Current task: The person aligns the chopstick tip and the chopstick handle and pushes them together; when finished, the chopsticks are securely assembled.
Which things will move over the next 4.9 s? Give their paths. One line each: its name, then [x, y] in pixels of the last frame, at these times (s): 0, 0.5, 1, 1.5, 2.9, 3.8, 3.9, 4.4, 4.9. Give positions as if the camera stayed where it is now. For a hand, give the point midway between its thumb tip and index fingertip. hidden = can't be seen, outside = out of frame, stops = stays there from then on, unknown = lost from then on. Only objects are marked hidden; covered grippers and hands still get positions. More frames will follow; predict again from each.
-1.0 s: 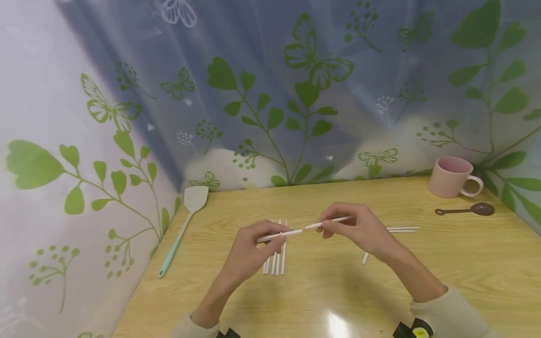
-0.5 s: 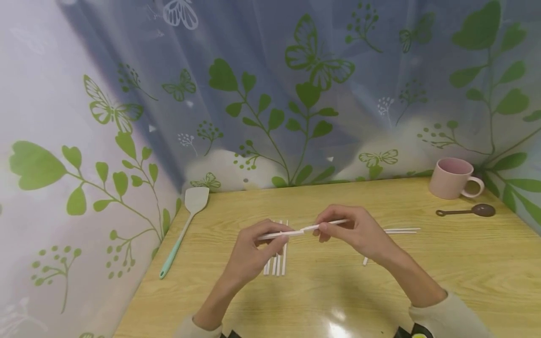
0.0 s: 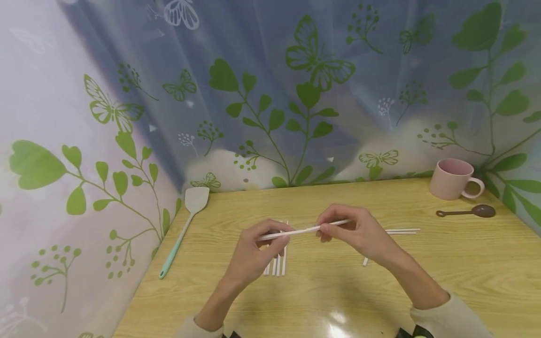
white chopstick handle: [282, 235] [286, 236] [290, 235] [290, 235] [303, 267] [293, 258] [293, 258] [288, 258] [287, 259]
white chopstick tip: [326, 225] [329, 227] [330, 226] [330, 226] [306, 230] [297, 228] [296, 228] [290, 232] [288, 232]
left hand: [290, 232] [294, 233] [298, 232] [298, 231] [296, 273] stops
right hand: [318, 224] [315, 227] [314, 227] [313, 227] [304, 214] [297, 216] stops

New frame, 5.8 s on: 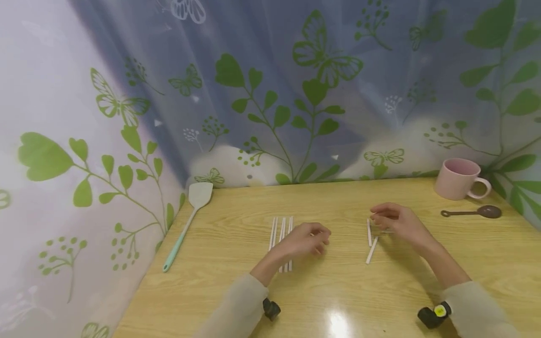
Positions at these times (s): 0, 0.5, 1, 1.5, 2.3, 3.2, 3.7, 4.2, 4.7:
white chopstick handle: [369, 232] [369, 232] [370, 232] [359, 228] [346, 232] [299, 223] [300, 226] [297, 229] [297, 232]
white chopstick tip: [405, 229] [405, 229] [409, 228] [412, 230] [400, 216] [364, 221] [348, 222] [344, 222] [342, 225]
left hand: [327, 231] [354, 227] [363, 229] [350, 229] [340, 233] [304, 221] [305, 223] [306, 227] [309, 228]
right hand: [367, 211] [396, 217] [403, 224] [406, 227] [389, 213] [351, 218] [338, 220] [332, 220] [325, 224]

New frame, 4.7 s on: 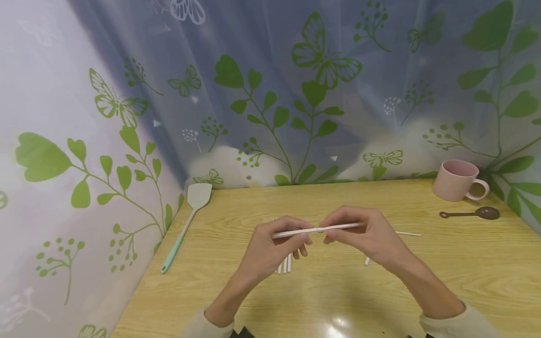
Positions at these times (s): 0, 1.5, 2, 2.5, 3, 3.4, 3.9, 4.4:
white chopstick handle: [295, 233] [300, 227] [305, 242] [307, 251] [303, 256] stops
white chopstick tip: [341, 226] [345, 215] [328, 210] [315, 215] [308, 223] [308, 226] [305, 226] [301, 230]
left hand: [308, 229] [299, 223] [296, 247] [304, 262] stops
right hand: [324, 225] [332, 214] [323, 203] [313, 206] [306, 213] [307, 215] [304, 216] [303, 217]

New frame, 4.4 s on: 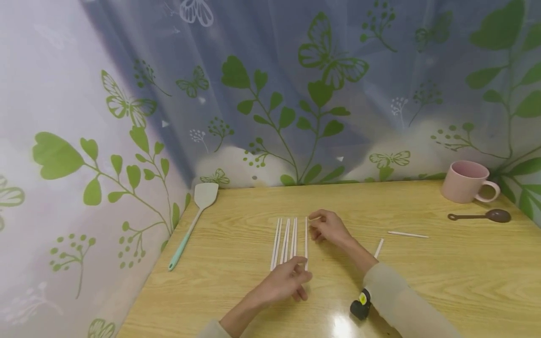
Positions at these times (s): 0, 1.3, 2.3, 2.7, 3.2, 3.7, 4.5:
white chopstick handle: [379, 249] [379, 249] [379, 249] [377, 252] [351, 241] [327, 227] [304, 228]
white chopstick tip: [408, 235] [408, 235] [408, 237] [413, 231] [402, 223] [386, 220] [356, 223]
left hand: [308, 263] [351, 244] [371, 255] [363, 253] [347, 239] [326, 225] [311, 222]
right hand: [308, 218] [386, 215] [401, 235] [404, 230] [393, 218] [377, 218] [355, 220]

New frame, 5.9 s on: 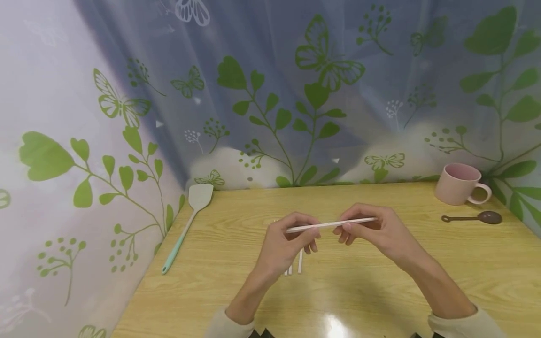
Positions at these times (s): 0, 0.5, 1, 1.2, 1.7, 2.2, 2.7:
white chopstick handle: [309, 227] [310, 229] [315, 222] [317, 221] [318, 246] [315, 250] [309, 247]
white chopstick tip: [353, 221] [353, 222] [355, 212] [352, 200] [321, 214] [317, 223] [307, 229]
left hand: [316, 224] [317, 225] [306, 220] [307, 224] [315, 245] [315, 252] [315, 258]
right hand: [337, 221] [337, 224] [344, 210] [345, 199] [316, 206] [314, 216] [312, 218]

